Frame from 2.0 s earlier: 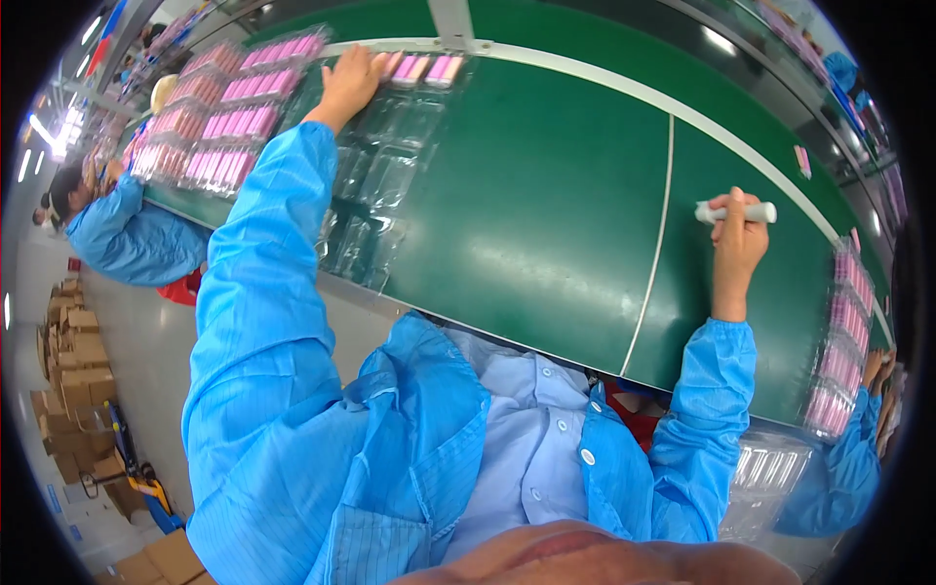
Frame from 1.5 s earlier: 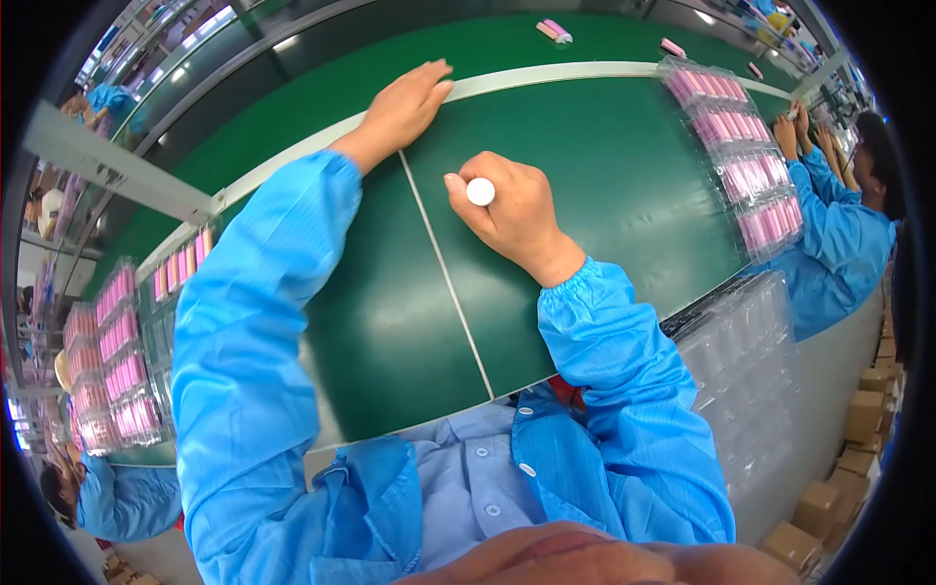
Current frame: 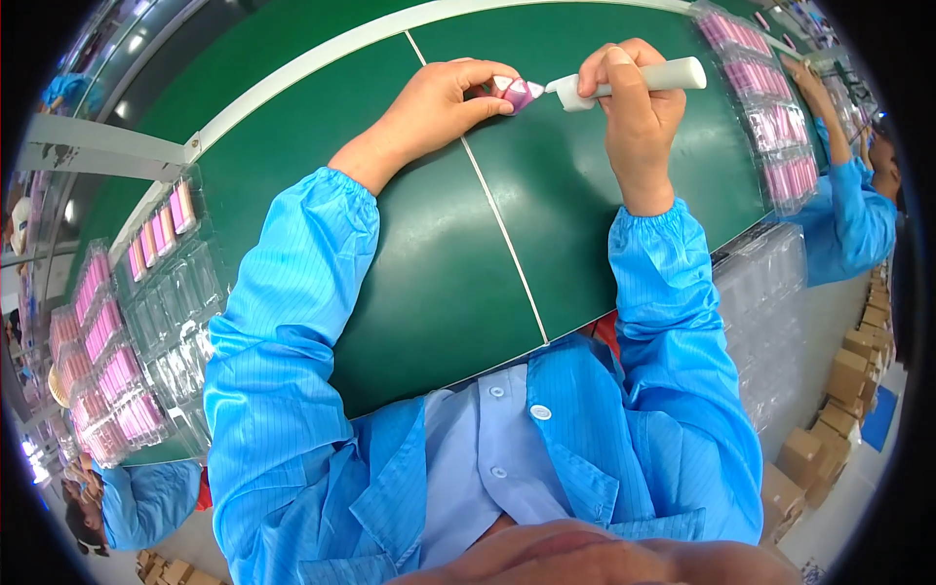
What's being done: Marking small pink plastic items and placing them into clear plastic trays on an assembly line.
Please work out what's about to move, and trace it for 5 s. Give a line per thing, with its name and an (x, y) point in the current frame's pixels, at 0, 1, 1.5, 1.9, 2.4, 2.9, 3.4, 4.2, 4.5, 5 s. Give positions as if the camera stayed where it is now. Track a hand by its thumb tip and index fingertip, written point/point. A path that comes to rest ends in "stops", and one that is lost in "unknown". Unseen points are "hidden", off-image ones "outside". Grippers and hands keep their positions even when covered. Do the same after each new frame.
white marker pen tool: (626, 82) (639, 79) (600, 81) (624, 95) (597, 98) (581, 84) (615, 60) (598, 71) (588, 68) (578, 71)
pair of pink plastic plugs: (513, 94) (519, 92) (527, 93) (532, 91) (529, 89) (526, 89) (499, 80) (464, 56) (195, 128) (126, 257)
left hand: (512, 106)/(517, 81) (517, 115)/(511, 90) (525, 116)/(513, 92) (532, 121)/(513, 98) (532, 119)/(510, 103) (528, 111)/(517, 97) (490, 64)/(505, 70) (461, 32)/(480, 39) (209, 114)/(210, 99) (126, 253)/(125, 246)
right hand: (611, 52)/(601, 77) (623, 44)/(607, 71) (568, 51)/(566, 83) (600, 62)/(587, 85) (570, 66)/(563, 95) (549, 55)/(548, 89) (619, 26)/(597, 56) (596, 36)/(577, 66) (582, 34)/(567, 68) (565, 38)/(555, 71)

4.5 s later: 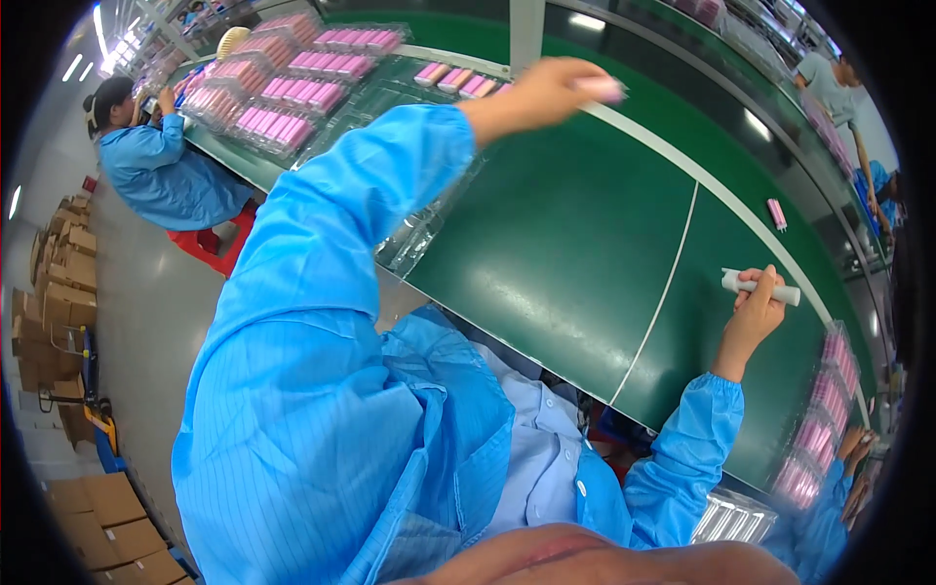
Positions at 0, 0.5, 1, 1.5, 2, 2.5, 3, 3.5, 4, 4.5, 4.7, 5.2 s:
white marker pen tool: (760, 288) (754, 286) (747, 293) (725, 269) (719, 280) (772, 298) (774, 312) (766, 303) (757, 289) (761, 295) (762, 297) (755, 292)
pair of pink plastic plugs: (601, 91) (413, 62) stops
pair of pink plastic plugs: (777, 214) (777, 214) (777, 214) (777, 214) (751, 171) (719, 237) (733, 262) (730, 255) (728, 256) (729, 260) stops
left hand: (608, 95)/(605, 87) (417, 61)/(418, 58) (559, 83)/(561, 74) (734, 201)/(743, 175) (742, 189)/(750, 182) (712, 272)/(711, 247) (700, 288)/(709, 269) (702, 290)/(709, 268) (695, 280)/(705, 264) (695, 279)/(704, 266) (698, 284)/(705, 268) (697, 291)/(705, 272)
right hand: (772, 269)/(752, 279) (763, 264)/(744, 276) (747, 272)/(733, 280) (715, 253)/(722, 257) (711, 268)/(710, 266) (771, 279)/(764, 279) (785, 287)/(766, 301) (777, 279)/(756, 294) (755, 259)/(738, 281) (769, 270)/(746, 287) (772, 273)/(748, 288) (758, 264)/(738, 285)

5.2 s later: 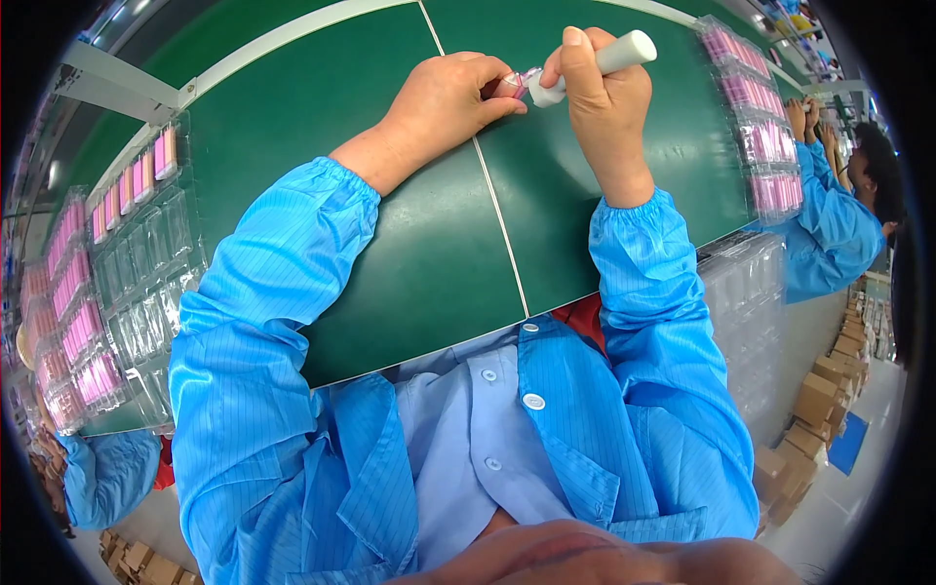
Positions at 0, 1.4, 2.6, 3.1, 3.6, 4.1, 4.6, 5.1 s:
white marker pen tool: (589, 67) (616, 73) (659, 62) (561, 49) (548, 48) (543, 53) (538, 66) (517, 84)
pair of pink plastic plugs: (510, 86) (521, 80) (511, 71) (438, 43) (88, 271) (108, 269) (108, 282) (108, 282)
left hand: (515, 110)/(506, 83) (523, 110)/(503, 89) (510, 78)/(506, 71) (437, 29)/(444, 32) (91, 251)/(88, 261) (107, 256)/(106, 266) (432, 27)/(417, 21) (460, 27)/(443, 0)
right hand: (564, 33)/(558, 75) (608, 31)/(584, 63) (659, 27)/(621, 43) (537, 32)/(531, 46) (529, 33)/(522, 45) (519, 39)/(518, 50) (508, 54)/(510, 58) (496, 78)/(497, 71)

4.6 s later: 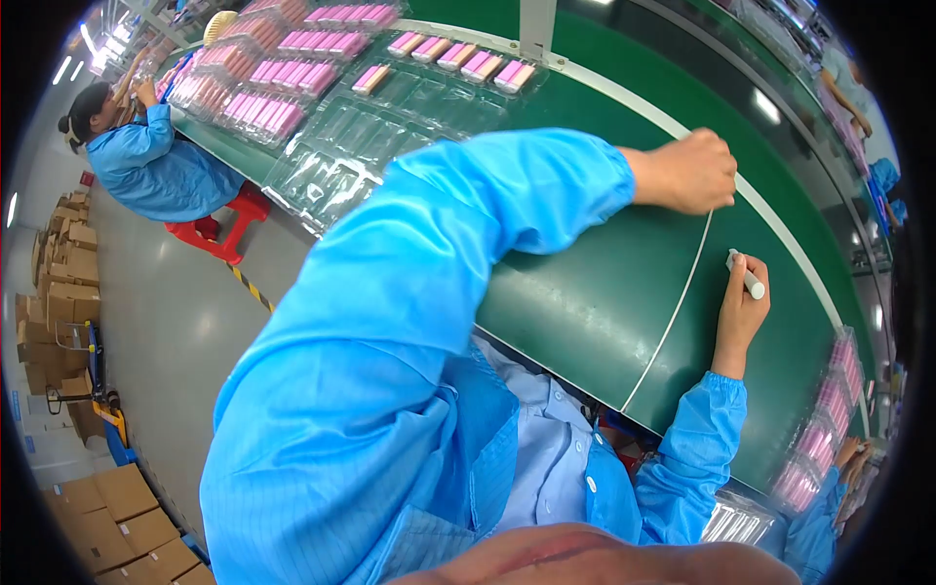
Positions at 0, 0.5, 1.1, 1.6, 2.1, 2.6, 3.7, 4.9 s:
white marker pen tool: (746, 275) (730, 275) (718, 259) (716, 262) (717, 257) (708, 260) (726, 240) (708, 232)
left hand: (717, 198)/(712, 185) (723, 209)/(727, 183) (711, 189)/(716, 163) (713, 187)/(714, 164) (716, 197)/(716, 170) (715, 212)/(717, 183) (725, 348)/(745, 320) (702, 367)/(729, 321)
right hand: (739, 253)/(736, 256) (724, 261)/(727, 257) (711, 261)/(718, 244) (705, 268)/(718, 249) (709, 263)/(717, 248) (701, 266)/(708, 250) (700, 257)/(719, 221) (689, 254)/(709, 224)

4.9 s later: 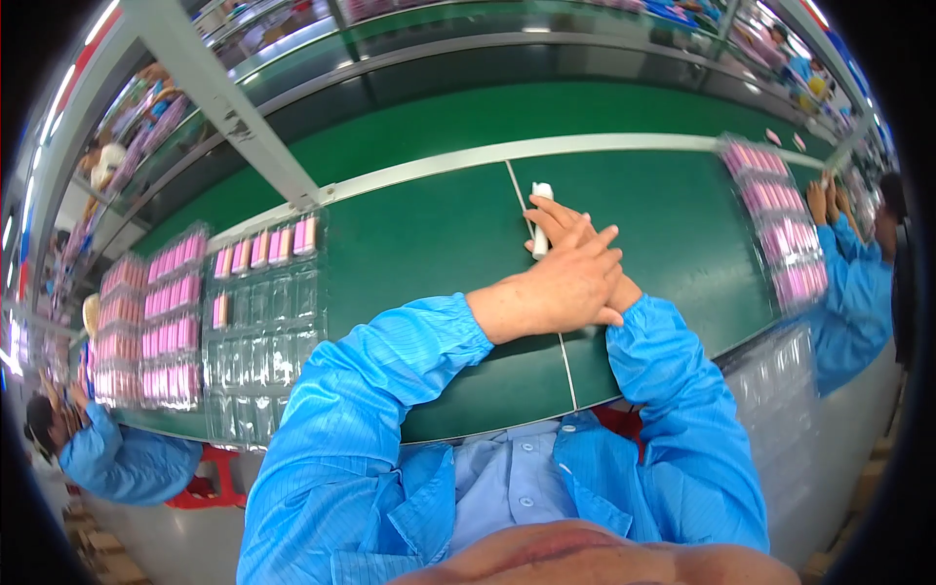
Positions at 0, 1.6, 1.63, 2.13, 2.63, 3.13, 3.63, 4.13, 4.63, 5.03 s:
white marker pen tool: (541, 221) (560, 224) (561, 224) (565, 224) (563, 226) (553, 229) stops
left hand: (617, 325)/(612, 270) (626, 297)/(631, 282) (626, 297)/(631, 281) (625, 291)/(639, 261) (619, 297)/(623, 282) (619, 318)/(612, 289) (621, 322)/(614, 289) (624, 335)/(614, 293) stops
right hand: (541, 250)/(537, 215) (555, 238)/(549, 210) (556, 238)/(550, 210) (561, 236)/(552, 209) (564, 240)/(553, 213) (543, 253)/(542, 220) stops

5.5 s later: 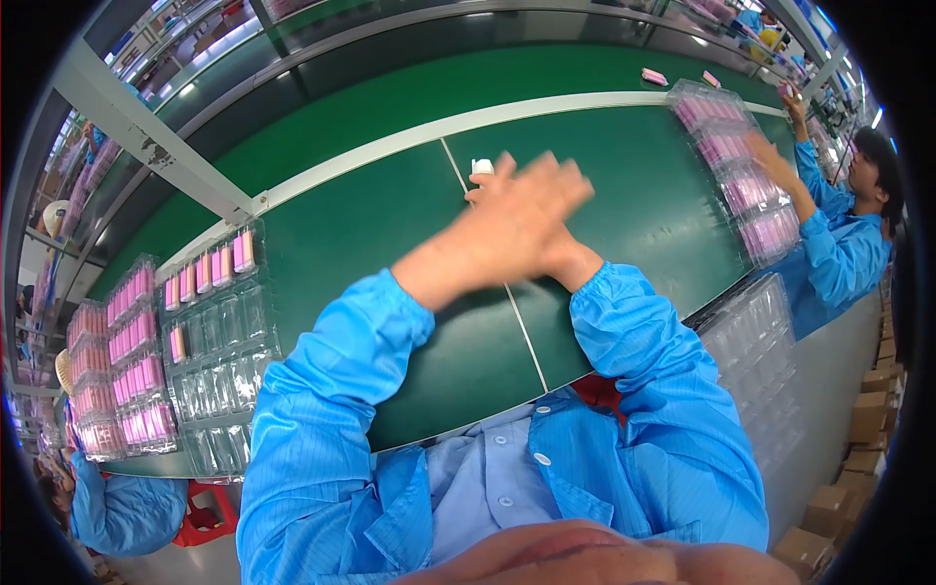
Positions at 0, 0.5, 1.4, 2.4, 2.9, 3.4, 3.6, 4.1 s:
white marker pen tool: (483, 178) (487, 201) (518, 188) hidden hidden hidden hidden (525, 183)
left hand: (572, 251)/(576, 178) (435, 155)/(405, 129) (434, 151)/(397, 121) (412, 127)/(379, 106) (403, 159)/(385, 128) (402, 169)/(383, 139) (403, 154)/(386, 138) (404, 150)/(390, 149)
right hand: (481, 220)/(476, 190) (482, 224)/(477, 196) (508, 184)/(511, 180) (522, 140)/(523, 156) unknown

